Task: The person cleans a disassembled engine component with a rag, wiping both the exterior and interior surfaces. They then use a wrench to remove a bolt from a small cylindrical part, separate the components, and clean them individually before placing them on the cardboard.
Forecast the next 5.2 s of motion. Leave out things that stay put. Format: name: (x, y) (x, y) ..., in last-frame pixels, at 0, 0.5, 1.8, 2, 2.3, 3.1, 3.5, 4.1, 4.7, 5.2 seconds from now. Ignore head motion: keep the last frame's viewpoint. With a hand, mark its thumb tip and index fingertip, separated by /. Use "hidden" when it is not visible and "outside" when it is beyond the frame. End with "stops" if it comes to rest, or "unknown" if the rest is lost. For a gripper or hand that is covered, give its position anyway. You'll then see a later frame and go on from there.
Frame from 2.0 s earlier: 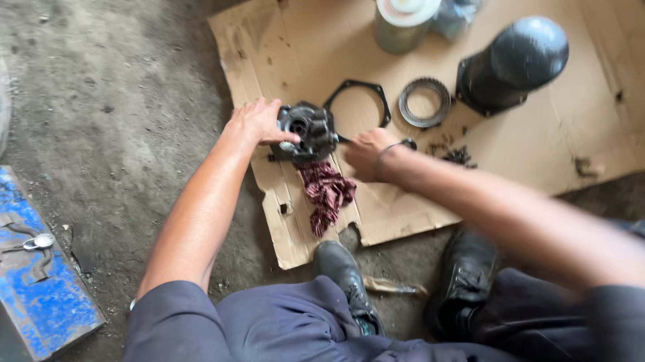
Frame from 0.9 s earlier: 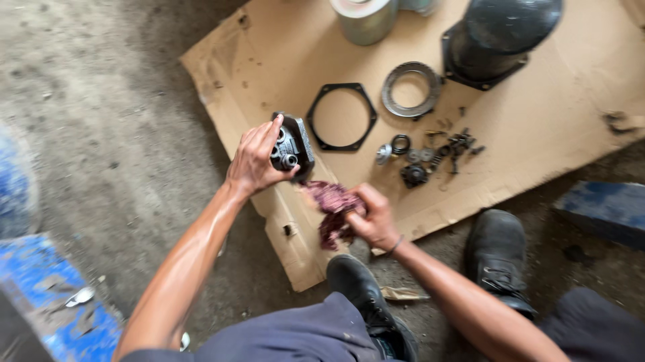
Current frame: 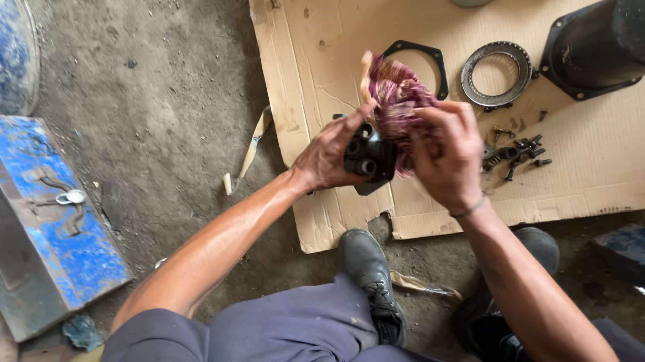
dark metal engine housing: (369, 156) (361, 165) (347, 147) (354, 156) (358, 165) (361, 160) (356, 159) (354, 157) (357, 148) (357, 154)
maroon patterned rag: (398, 106) (404, 147) (392, 189) (393, 192) (408, 156) (414, 171) (382, 125) (383, 148) (391, 152) (397, 169)
left hand: (371, 176)/(367, 103) (372, 186)/(371, 123) (384, 178)/(385, 132) (387, 191)/(392, 134) (379, 195)/(390, 137) (378, 192)/(378, 132) (372, 193)/(370, 122) (374, 193)/(371, 126) (385, 188)/(388, 129) (379, 199)/(377, 140)
right hand: (417, 130)/(424, 113) (433, 152)/(409, 132) (400, 185)/(394, 185) (416, 189)/(405, 182) (425, 166)/(415, 148) (440, 155)/(425, 147) (397, 173)/(374, 142) (398, 181)/(378, 149) (392, 175)/(388, 157) (407, 175)/(394, 162)

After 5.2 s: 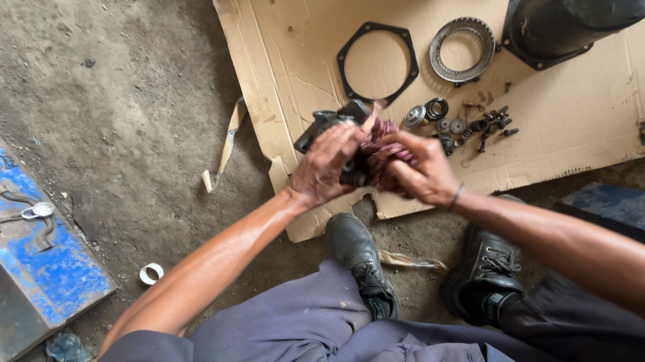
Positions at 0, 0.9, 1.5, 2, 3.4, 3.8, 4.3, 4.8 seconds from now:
dark metal engine housing: (343, 144) (329, 128) (324, 129) (317, 127) (304, 133) (316, 141) (313, 146) (317, 140)
maroon patterned rag: (385, 156) (373, 184) (349, 115) (353, 123) (350, 104) (345, 164) (347, 125) (345, 132)
left hand: (368, 188)/(362, 130) (339, 161)/(306, 88) (338, 151)/(317, 88) (341, 134)/(320, 91) (286, 137)/(287, 97) (299, 120)/(302, 114) (303, 124)/(309, 116) (303, 123)/(309, 115)
right hand: (395, 162)/(381, 149) (395, 192)/(381, 167) (360, 162)/(354, 137) (349, 165)/(350, 138) (346, 140)/(348, 109) (356, 202)/(348, 189) (337, 171)/(328, 147) (340, 170)/(322, 141)

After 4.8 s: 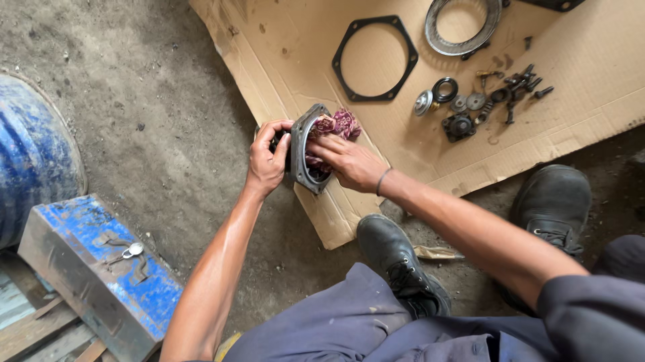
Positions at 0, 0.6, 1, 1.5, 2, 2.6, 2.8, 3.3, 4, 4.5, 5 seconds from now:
dark metal engine housing: (305, 148) (307, 149) (309, 146) (309, 149) (306, 144) (312, 135) (311, 139) (307, 147) (300, 148) (296, 145) (301, 152)
maroon patterned rag: (333, 131) (330, 127) (342, 184) (347, 136) (326, 151) (319, 162) (321, 162) (330, 144) (313, 121) (306, 124) (326, 148)
left hand: (286, 137)/(290, 128) (290, 133)/(292, 124) (283, 131)/(285, 123) (289, 131)/(292, 126) (284, 130)/(289, 121) (286, 125)/(290, 118) (286, 127)/(290, 119) (284, 130)/(288, 123) (277, 124)/(283, 120) (273, 124)/(278, 117) (276, 129)/(280, 123)
right hand: (339, 168)/(312, 146) (334, 164)/(322, 138) (355, 198)/(342, 187) (335, 160)/(327, 142) (315, 188)/(305, 166) (314, 174)/(308, 161) (316, 174)/(303, 154) (337, 146)/(336, 134) (312, 155)/(297, 140) (320, 153)/(295, 133) (335, 166)/(326, 141)

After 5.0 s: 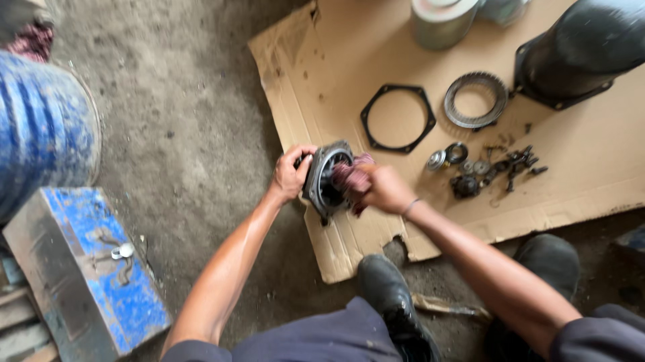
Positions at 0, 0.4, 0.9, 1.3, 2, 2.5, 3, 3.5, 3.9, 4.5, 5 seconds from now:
dark metal engine housing: (326, 181) (335, 169) (336, 174) (338, 174) (341, 176) (342, 173) (337, 183) (338, 183) (339, 182) (337, 181) (334, 171)
maroon patterned rag: (352, 181) (337, 191) (343, 198) (337, 196) (355, 153) (331, 223) (325, 174) (371, 177) (361, 160) (362, 173) (330, 213)
right hand: (356, 199)/(353, 175) (327, 193)/(319, 196) (346, 199)/(337, 194) (337, 211)/(330, 196) (362, 163)/(362, 151) (335, 216)/(329, 208) (330, 183)/(322, 163) (371, 198)/(368, 183) (357, 185)/(360, 172) (361, 201)/(343, 181) (334, 191)/(330, 178)

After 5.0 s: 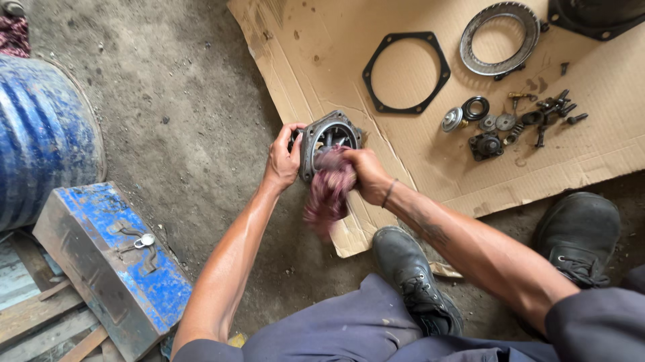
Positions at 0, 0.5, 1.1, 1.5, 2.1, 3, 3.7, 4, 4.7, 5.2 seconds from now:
dark metal engine housing: (328, 146) (326, 151) (319, 133) (327, 141) (328, 142) (351, 129) (364, 131) (362, 124) (356, 148) (355, 139)
maroon patterned rag: (331, 189) (347, 147) (349, 153) (348, 128) (355, 188) (357, 198) (408, 137) (447, 79) (436, 115) (363, 148)
left hand: (300, 136)/(303, 127) (299, 134)/(301, 126) (299, 129)/(300, 120) (300, 125)/(302, 118) (313, 112)/(302, 111) (325, 131)/(313, 119) (330, 133)/(323, 120) (354, 143)/(321, 108) (354, 126)/(327, 122) (360, 108)/(334, 104)
right hand: (332, 165)/(327, 152) (354, 156)/(337, 140) (384, 146)/(364, 137) (364, 142)/(349, 117) (364, 179)/(354, 177) (365, 180)/(369, 177) (417, 118)/(411, 115) (470, 56)/(458, 64) (458, 92)/(455, 104) (382, 163)/(362, 142)

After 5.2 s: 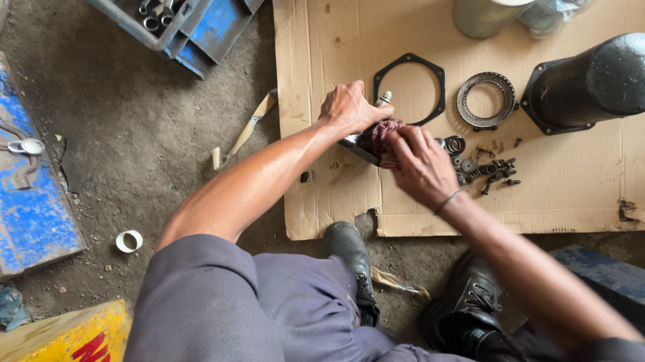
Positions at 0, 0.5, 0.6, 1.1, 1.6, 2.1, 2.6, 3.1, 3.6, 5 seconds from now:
dark metal engine housing: (365, 136) (372, 138) (371, 137) (372, 135) (374, 136) (370, 130) (373, 125) (377, 127) (381, 126) (374, 133)
maroon patterned rag: (387, 139) (397, 121) (400, 120) (388, 147) (410, 166) (382, 149) (389, 148) (475, 144) (436, 166) (399, 182)
right hand: (395, 159)/(392, 132) (385, 145)/(386, 142) (389, 148)/(387, 143) (393, 146)/(393, 127) (391, 148)/(388, 138) (387, 147)/(390, 141) (397, 166)/(393, 138) (486, 119)/(468, 118) (457, 156)/(435, 144) (389, 142)/(385, 133)

